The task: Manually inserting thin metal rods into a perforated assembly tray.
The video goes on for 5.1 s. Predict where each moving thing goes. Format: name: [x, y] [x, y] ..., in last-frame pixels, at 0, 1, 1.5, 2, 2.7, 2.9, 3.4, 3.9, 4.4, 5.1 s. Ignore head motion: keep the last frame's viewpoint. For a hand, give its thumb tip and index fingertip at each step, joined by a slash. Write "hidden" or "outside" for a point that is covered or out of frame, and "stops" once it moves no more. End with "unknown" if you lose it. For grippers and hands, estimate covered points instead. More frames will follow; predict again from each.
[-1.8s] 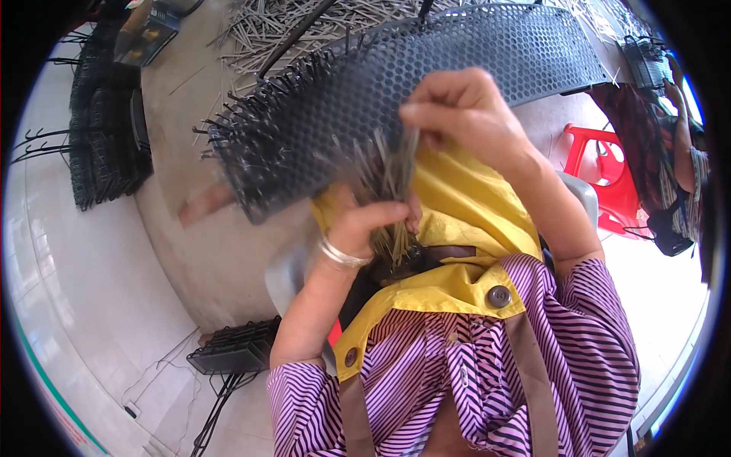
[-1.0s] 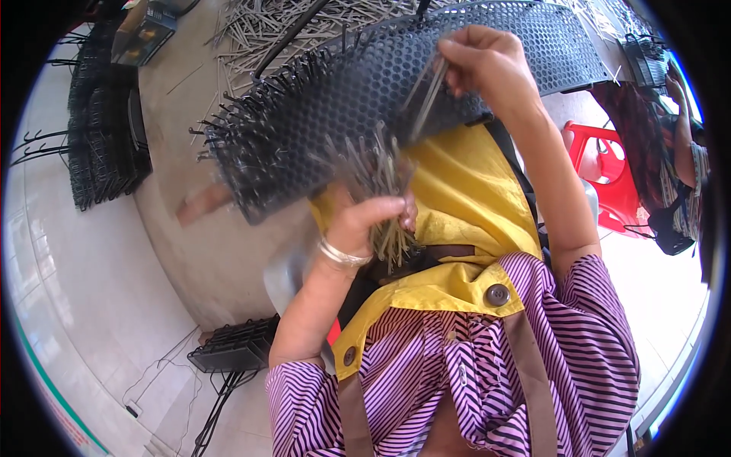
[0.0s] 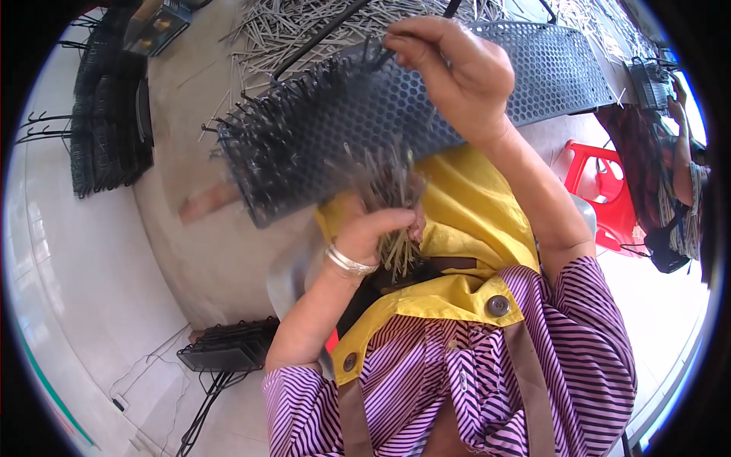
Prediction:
thin metal rod: [378, 57] [383, 57] [380, 58] [369, 59] [359, 64] [358, 61] hidden hidden hidden hidden
thin metal rod: [439, 100] [433, 113] [433, 113] [433, 113] [433, 113] [433, 113] [457, 117] [473, 121] [486, 121] [402, 34]
right hand: [395, 43]/[401, 32] [413, 15]/[410, 13] [408, 17]/[406, 14] [390, 38]/[392, 33] [368, 39]/[380, 35] [367, 40]/[378, 36] [380, 63]/[386, 58] [463, 73]/[465, 63] [472, 79]/[464, 60] [420, 19]/outside

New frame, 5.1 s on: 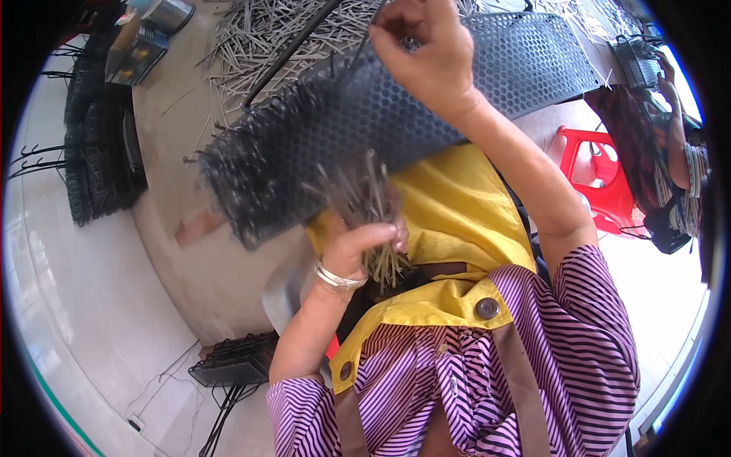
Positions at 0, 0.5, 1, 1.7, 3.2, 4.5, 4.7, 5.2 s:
thin metal rod: [361, 48] [348, 63] hidden hidden hidden hidden hidden hidden
thin metal rod: hidden hidden [380, 187] [360, 65] hidden hidden hidden hidden
thin metal rod: hidden hidden hidden hidden [414, 43] [346, 59] hidden hidden
right hand: [383, 27]/outside [354, 45]/[352, 38] [379, 155]/[375, 151] [387, 33]/[388, 29] [437, 24]/[439, 29] [367, 47]/[372, 46] [383, 99]/[390, 95] [401, 148]/[397, 146]

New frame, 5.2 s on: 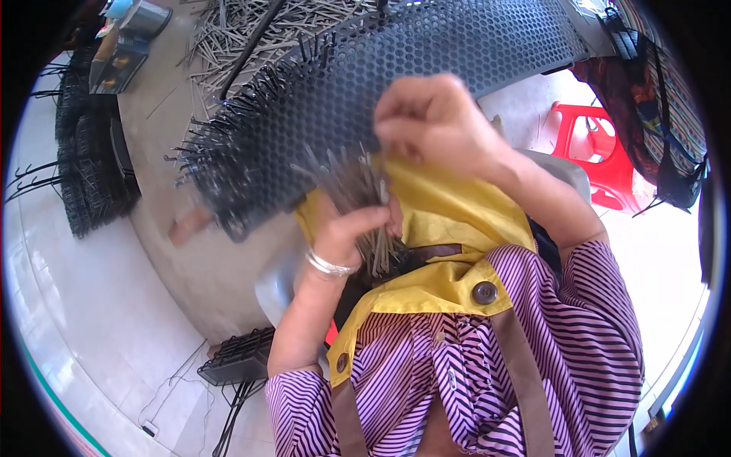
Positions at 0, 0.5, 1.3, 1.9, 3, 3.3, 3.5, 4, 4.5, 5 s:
thin metal rod: [382, 171] [352, 27] [301, 46] hidden hidden hidden hidden hidden hidden hidden
thin metal rod: hidden hidden hidden [368, 167] [347, 35] hidden hidden hidden hidden hidden
thin metal rod: hidden hidden hidden hidden hidden hidden [377, 169] [401, 0] [383, 7] [349, 30]
right hand: [385, 126]/[380, 124] outside [328, 36]/[330, 32] [370, 137]/[367, 134] [370, 25]/[373, 23] [367, 146]/[368, 136] [378, 135]/[378, 134] outside outside [373, 19]/[371, 10]

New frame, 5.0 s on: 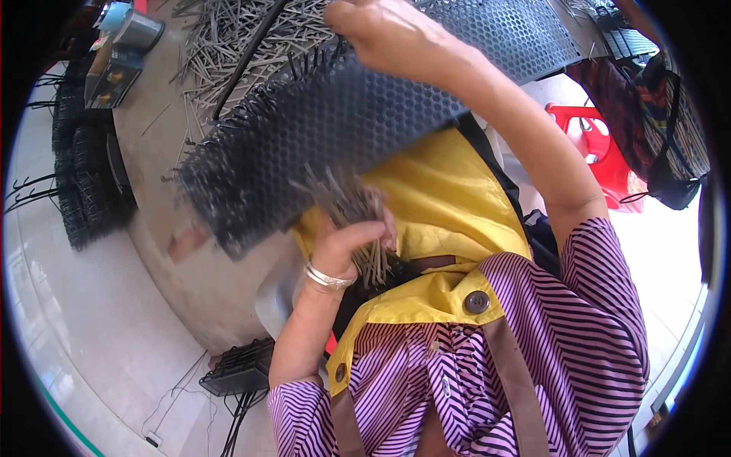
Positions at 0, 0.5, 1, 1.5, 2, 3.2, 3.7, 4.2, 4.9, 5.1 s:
thin metal rod: hidden [326, 190] [347, 147] [344, 37] [325, 45] hidden hidden hidden hidden hidden
thin metal rod: hidden hidden hidden hidden hidden [380, 100] [324, 50] [304, 65] hidden hidden
thin metal rod: hidden hidden hidden hidden hidden [377, 174] [374, 173] [372, 170] [377, 30] [351, 35]
left hand: [379, 228]/[381, 193] [396, 243]/[399, 204] [394, 236]/[391, 202] [387, 231]/[388, 199] [387, 227]/[385, 199] [385, 221]/[386, 199] [385, 222]/[385, 204] [381, 219]/[383, 201] [386, 224]/[383, 203] [385, 224]/[383, 204]
right hand: [361, 33]/[359, 25] [315, 167]/[308, 156] [347, 96]/[335, 97] [374, 1]/outside [341, 24]/[351, 22] [403, 44]/[404, 31] [343, 22]/[344, 17] [340, 58]/[333, 45] [402, 26]/[410, 2] [378, 15]/outside

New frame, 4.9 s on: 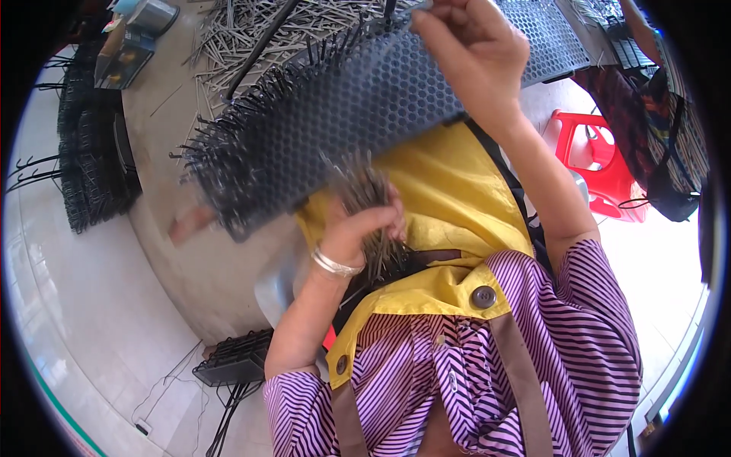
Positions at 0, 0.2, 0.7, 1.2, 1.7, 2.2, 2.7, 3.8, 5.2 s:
thin metal rod: [394, 23] [369, 25] hidden hidden hidden hidden hidden hidden hidden
thin metal rod: hidden hidden hidden [365, 176] [418, 60] [373, 18] [366, 30] hidden hidden
right hand: [418, 20]/outside [396, 8]/outside [366, 95]/[359, 69] [380, 168]/[375, 167] [440, 31]/[434, 26] outside [389, 28]/[389, 28] [435, 12]/[438, 8] [389, 120]/[392, 115]

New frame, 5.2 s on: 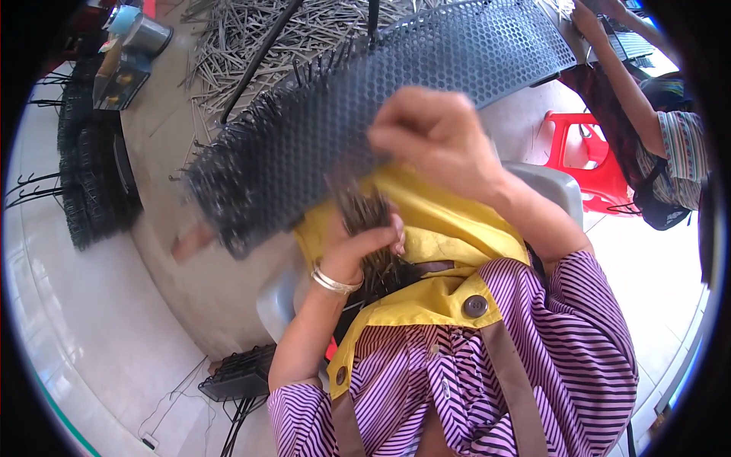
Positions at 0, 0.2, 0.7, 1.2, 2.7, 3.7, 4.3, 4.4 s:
thin metal rod: [368, 166] [401, 75] [369, 46] hidden hidden hidden hidden hidden
thin metal rod: hidden hidden hidden hidden [383, 176] [360, 59] hidden hidden
thin metal rod: hidden hidden hidden hidden hidden [383, 179] [380, 192] [385, 198]
left hand: [393, 233]/[392, 210] [395, 232]/[393, 209] [393, 231]/[390, 211] [393, 232]/[392, 211] [386, 219]/[395, 209] stops
right hand: [381, 137]/[384, 132] [422, 45]/[420, 42] [387, 36]/[384, 25] [366, 135]/[360, 110] [376, 144]/[380, 147] [376, 42]/[375, 37] [379, 149]/[379, 126] [380, 169]/[378, 151]

